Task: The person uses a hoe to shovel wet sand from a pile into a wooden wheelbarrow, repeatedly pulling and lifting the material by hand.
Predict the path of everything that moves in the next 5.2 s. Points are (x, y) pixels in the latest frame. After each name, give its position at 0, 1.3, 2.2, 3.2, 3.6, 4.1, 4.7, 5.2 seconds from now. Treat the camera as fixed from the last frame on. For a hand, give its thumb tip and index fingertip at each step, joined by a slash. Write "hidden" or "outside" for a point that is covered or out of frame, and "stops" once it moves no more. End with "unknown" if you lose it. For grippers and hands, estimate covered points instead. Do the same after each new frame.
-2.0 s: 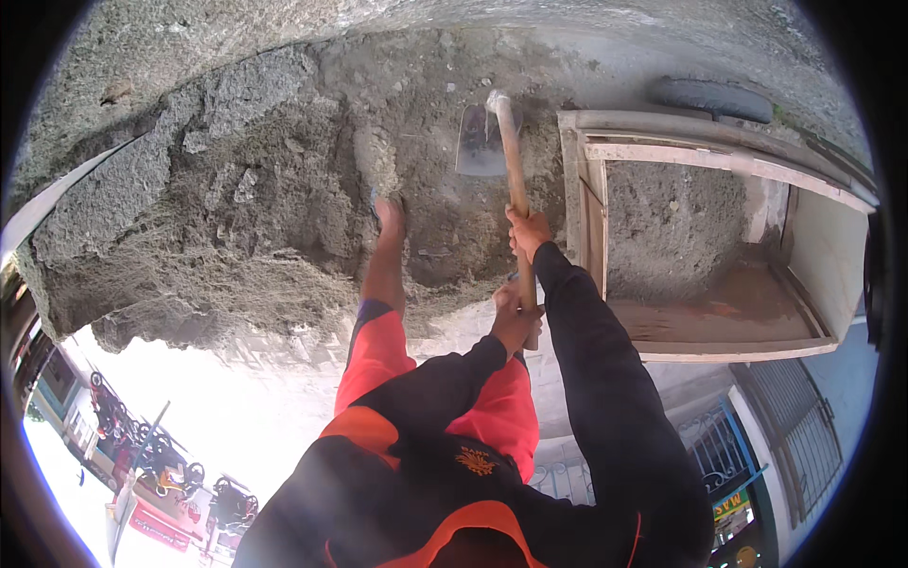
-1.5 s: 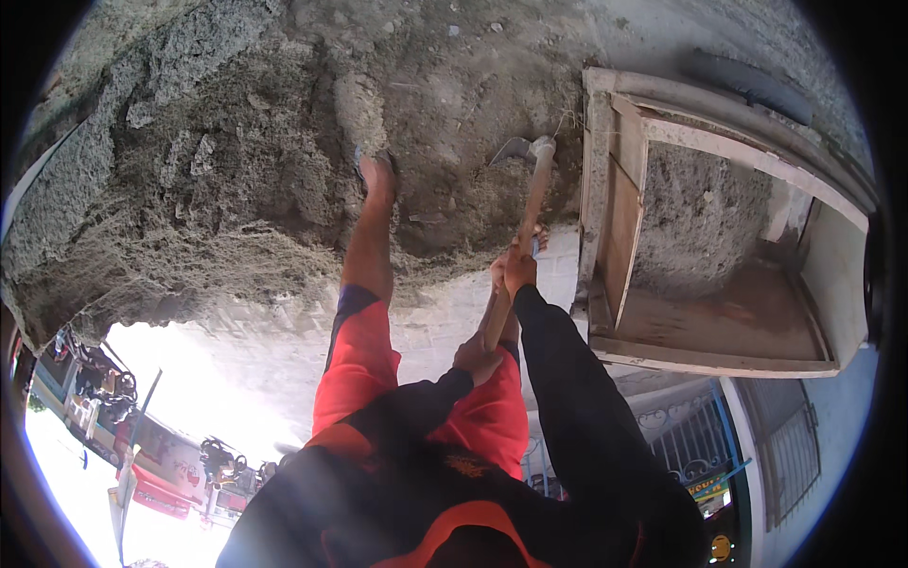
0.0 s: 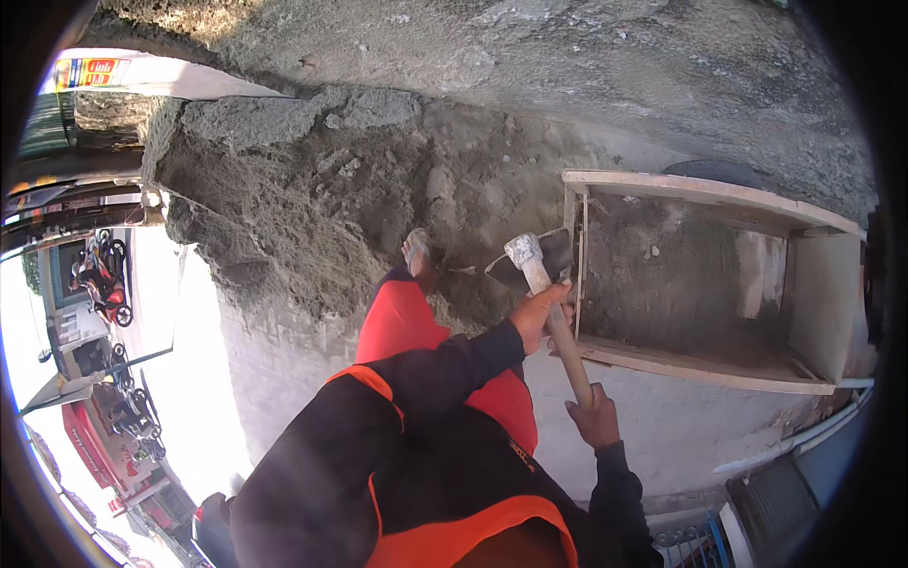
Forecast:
wooden-handled hoe: (541, 284) (452, 190) (668, 307) (543, 147) (475, 135) (455, 150) (480, 211) (671, 310)
left hand: (565, 285)/(564, 295) (411, 243)/(406, 242) (660, 266)/(659, 286) (482, 185)/(481, 173) (429, 143)/(435, 135) (409, 197)/(404, 186) (458, 205)/(471, 234) (665, 266)/(669, 285)
right hand: (570, 405)/(587, 400) (449, 205)/(453, 210) (709, 380)/(716, 362) (537, 151)/(535, 156) (497, 131)/(495, 133) (445, 163)/(445, 164) (475, 237)/(484, 236) (724, 392)/(733, 378)

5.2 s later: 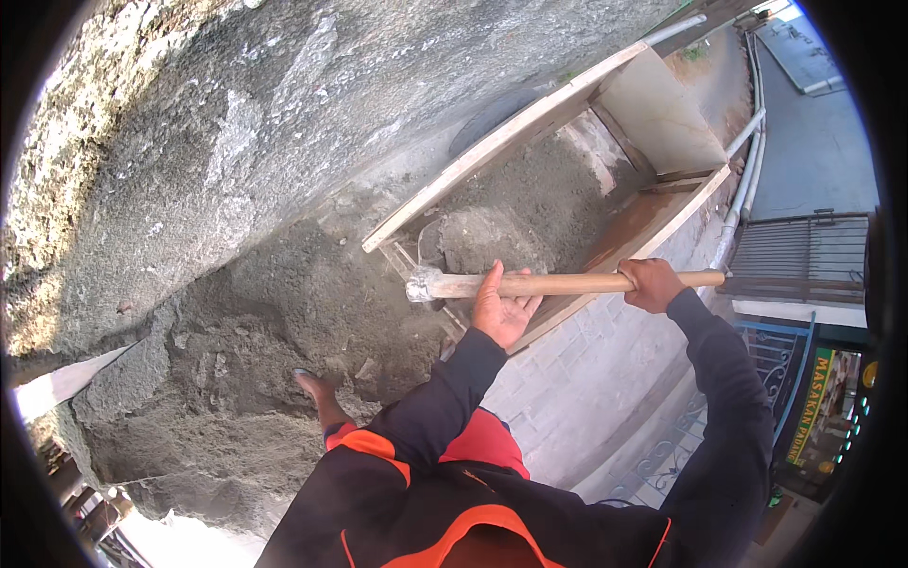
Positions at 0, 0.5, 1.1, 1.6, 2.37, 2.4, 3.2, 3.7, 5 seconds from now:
wooden-handled hoe: (528, 285) (367, 335) (329, 260) (281, 305) (380, 338) (395, 335) (371, 331) (335, 252) (465, 299)
left hand: (493, 263)/(510, 269) (385, 367)/(404, 374) (309, 307)/(305, 299) (287, 378)/(278, 374) (325, 327)/(358, 329) (331, 322)/(364, 320) (395, 366)/(407, 373) (323, 334)/(317, 325) (409, 283)/(446, 292)
right hand: (631, 293)/(628, 277) (393, 377)/(395, 374) (338, 238)/(343, 240) (287, 316)/(293, 316) (407, 361)/(410, 344) (429, 361)/(428, 341) (396, 374)/(398, 368) (337, 254)/(341, 261) (538, 330)/(532, 307)

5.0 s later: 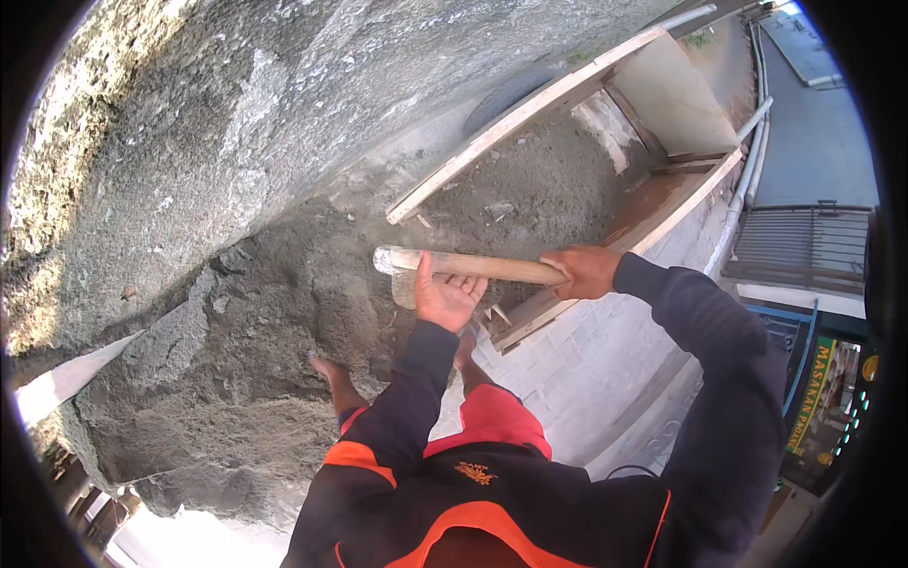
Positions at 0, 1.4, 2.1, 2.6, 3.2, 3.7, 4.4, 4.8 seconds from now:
wooden-handled hoe: (482, 267) (357, 314) (375, 336) (571, 275) (372, 285) (387, 311) (384, 358) (506, 268)
left hand: (424, 253)/(459, 262) (369, 405)/(363, 405) (345, 339)/(371, 350) (537, 251)/(553, 259) (417, 351)/(435, 358) (397, 414)/(391, 411) (365, 375)/(384, 391) (449, 235)/(483, 243)
right hand: (560, 295)/(552, 272) (358, 328)/(367, 334) (378, 357)/(395, 356) (652, 288)/(657, 275) (386, 317)/(394, 322) (381, 328)/(390, 338) (390, 378)/(397, 381) (598, 314)/(601, 296)

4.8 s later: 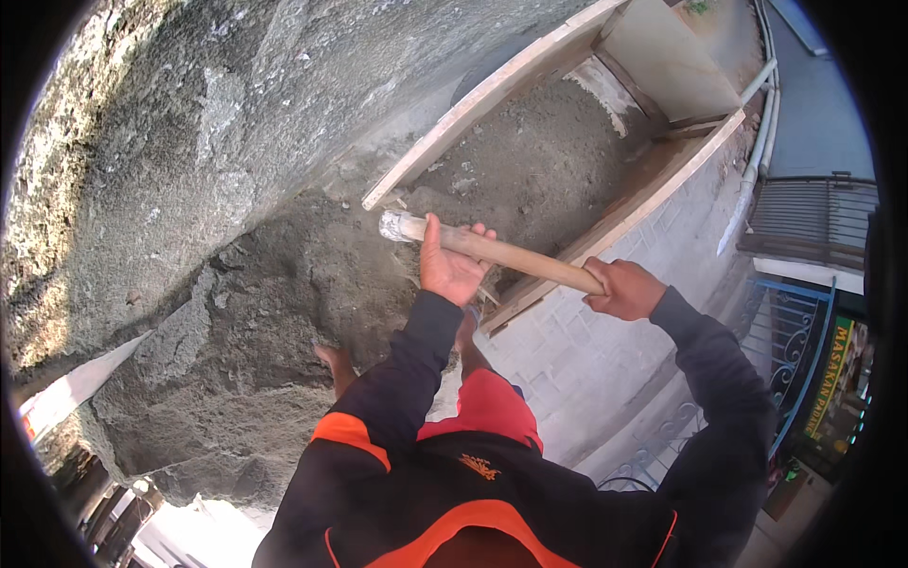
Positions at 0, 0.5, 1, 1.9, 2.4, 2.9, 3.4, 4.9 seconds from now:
wooden-handled hoe: (490, 250) (417, 310) (325, 233) (303, 320) (438, 290) (509, 293) (336, 266) (306, 308)
left hand: (429, 217)/(469, 225) (406, 295)/(424, 302) (335, 341)/(326, 334) (319, 376)/(337, 382) (369, 271)/(400, 272) (472, 272)/(495, 280) (393, 345)/(403, 350) (296, 343)/(325, 349)
right hand: (592, 302)/(596, 282) (505, 375)/(515, 360) (328, 259)/(333, 263) (315, 338)/(321, 335) (499, 314)/(489, 291) (605, 315)/(611, 301) (350, 295)/(356, 295) (308, 328)/(317, 323)

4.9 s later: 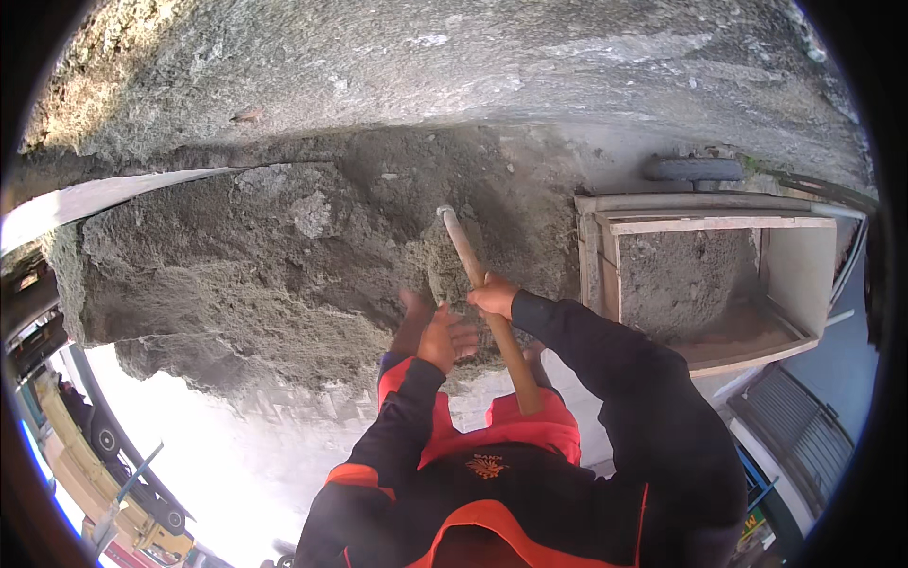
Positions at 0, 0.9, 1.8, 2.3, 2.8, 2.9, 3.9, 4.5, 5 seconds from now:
wooden-handled hoe: (474, 270) (675, 361) (532, 157) (417, 172) (418, 201) (420, 209) (726, 349) (566, 296) (504, 163)
left hand: (445, 305)/(461, 320) (707, 366)/(701, 370) (487, 173)/(487, 161) (367, 198)/(371, 184) (391, 292)/(378, 272) (398, 304)/(383, 285) (735, 331)/(728, 336) (592, 373)/(579, 373) (447, 192)/(449, 178)
right hand: (467, 295)/(476, 293) (708, 410)/(718, 403) (542, 150)/(539, 154) (427, 159)/(428, 163) (404, 213)/(408, 216) (406, 222)/(414, 222) (748, 400)/(754, 387) (570, 352)/(569, 347) (513, 145)/(509, 152)

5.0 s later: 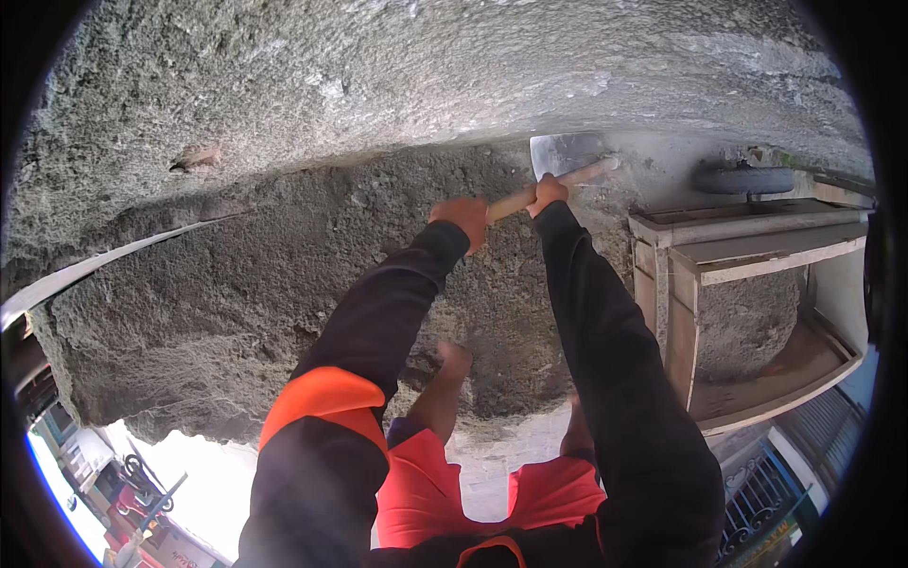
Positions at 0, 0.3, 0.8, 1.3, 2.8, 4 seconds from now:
wooden-handled hoe: (536, 192) (431, 211) (411, 250) (529, 346) (576, 284) (543, 368)
left hand: (472, 238)/(471, 219) (364, 258)/(367, 235) (390, 377)/(369, 357) (486, 387)/(503, 396) (601, 433)/(584, 420) (521, 387)/(530, 392)
right hand: (542, 166)/(536, 174) (434, 185)/(435, 192) (395, 259)/(398, 264) (520, 369)/(525, 363) (562, 321)/(564, 326) (545, 408)/(553, 394)

